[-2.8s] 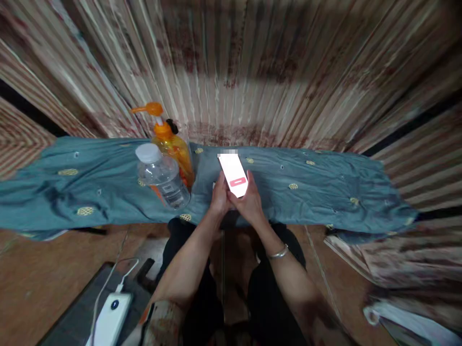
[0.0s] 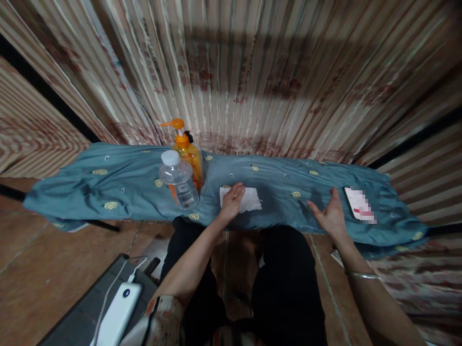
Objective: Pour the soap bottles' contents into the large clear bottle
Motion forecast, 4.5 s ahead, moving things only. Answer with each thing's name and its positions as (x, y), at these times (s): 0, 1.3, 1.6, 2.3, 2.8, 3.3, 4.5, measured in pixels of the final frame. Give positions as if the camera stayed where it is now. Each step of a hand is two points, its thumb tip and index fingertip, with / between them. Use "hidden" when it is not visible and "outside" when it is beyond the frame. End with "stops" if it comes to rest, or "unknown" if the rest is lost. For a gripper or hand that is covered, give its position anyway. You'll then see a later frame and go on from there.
large clear plastic bottle: (179, 183) (179, 180) (181, 182) (218, 175) (213, 179) (214, 179) (218, 176)
white bottle cap: (170, 157) (171, 156) (174, 160) (220, 154) (214, 155) stops
left hand: (244, 188)/(245, 184) (196, 188)/(169, 177) (198, 191)/(176, 182) (225, 189)/(210, 175) (225, 189)/(207, 175) (226, 189)/(209, 177) (226, 190)/(211, 175)
right hand: (306, 198)/(333, 187) (240, 193)/(241, 187) (253, 188)/(255, 182) (248, 183)/(251, 176) (197, 155)/(205, 146) (204, 156)/(200, 158) (207, 160)/(202, 161)

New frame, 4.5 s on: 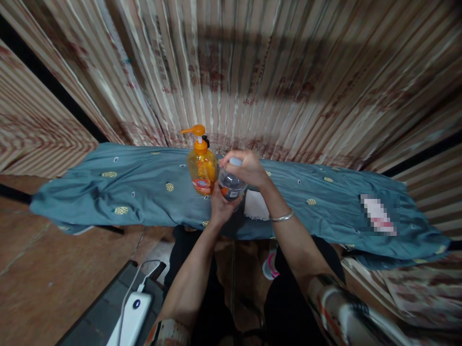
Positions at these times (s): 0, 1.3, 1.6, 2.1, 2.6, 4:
right hand: (225, 165)/(220, 167) (238, 173)/(230, 162) (235, 168)/(241, 161) (237, 169)/(233, 159) (234, 170)/(233, 157) (230, 169)/(234, 159)

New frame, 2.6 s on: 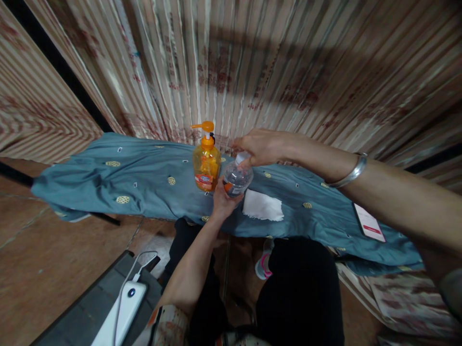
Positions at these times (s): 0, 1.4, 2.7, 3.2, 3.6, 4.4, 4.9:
white bottle cap: (243, 159) (242, 158) (304, 200) (299, 212) hidden hidden hidden
orange pump dispenser: (207, 134) (207, 134) (207, 134) (207, 134) (207, 134) (207, 133) (197, 137)
left hand: (242, 195)/(229, 177) (243, 195)/(229, 176) (242, 193)/(229, 177) (242, 194)/(225, 174) (245, 196)/(220, 170) (209, 185)/(202, 175) (214, 185)/(188, 171)
right hand: (238, 168)/(237, 155) (234, 166)/(238, 157) (292, 191)/(293, 187) (295, 211)/(296, 206) (287, 201)/(293, 188) (206, 148)/(209, 128) (193, 149)/(196, 138)

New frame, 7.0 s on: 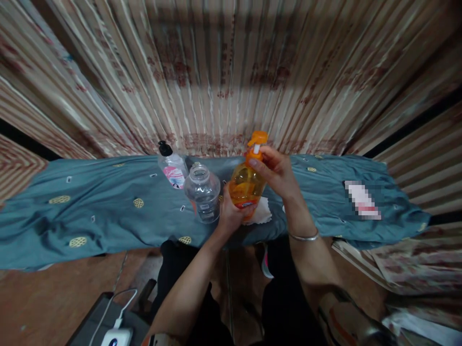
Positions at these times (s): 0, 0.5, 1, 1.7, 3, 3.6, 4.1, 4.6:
orange pump dispenser: (257, 147) (261, 152) (260, 154) (271, 157) stops
right hand: (247, 161)/(248, 158) (250, 166)/(251, 161) (249, 167)/(248, 161) (253, 169)/(259, 158) (257, 172)/(262, 157) (257, 169)/(258, 158) unknown

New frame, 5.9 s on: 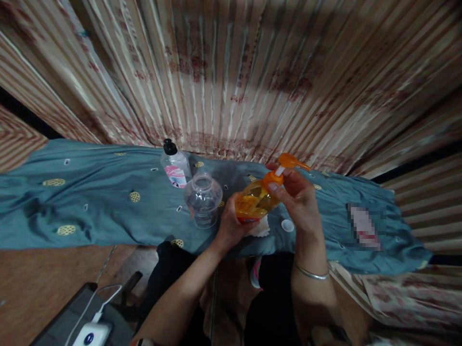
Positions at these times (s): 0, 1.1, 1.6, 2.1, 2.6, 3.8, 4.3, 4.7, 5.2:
orange soap bottle: (256, 201) (259, 198) (256, 197) (255, 196) (258, 197) (261, 196) (259, 197) (257, 198) (256, 213)
orange pump dispenser: (280, 170) (383, 110) hidden (327, 178) (285, 185) (283, 190) stops
left hand: (260, 222)/(241, 193) (260, 219)/(245, 191) (257, 217)/(242, 190) (255, 217)/(240, 190) (258, 220)/(244, 191) (254, 227)/(232, 191) (222, 249)/(217, 228) (219, 214)/(185, 185) (217, 211)/(199, 192)
right hand: (266, 184)/(270, 175) (328, 140)/(330, 135) unknown

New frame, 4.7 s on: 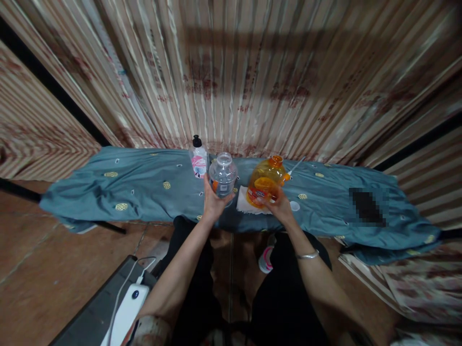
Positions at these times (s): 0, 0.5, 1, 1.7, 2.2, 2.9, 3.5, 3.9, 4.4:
large clear plastic bottle: (223, 178) (222, 179) (226, 186) (301, 216) (315, 223) (306, 215) stops
left hand: (234, 194)/(207, 172) (232, 192)/(217, 178) (242, 207)/(224, 188) (308, 256)/(295, 211) (277, 200)/(247, 165) (273, 198)/(252, 171) (268, 198)/(253, 166) (267, 198)/(250, 168) (268, 201)/(257, 171)
right hand: (263, 193)/(264, 186) (298, 213)/(299, 196) (248, 248)/(265, 218) (309, 242)/(285, 232) (328, 247)/(296, 232) (322, 239)/(302, 228) (327, 235)/(306, 226) (324, 237)/(302, 227) (324, 237)/(303, 229)

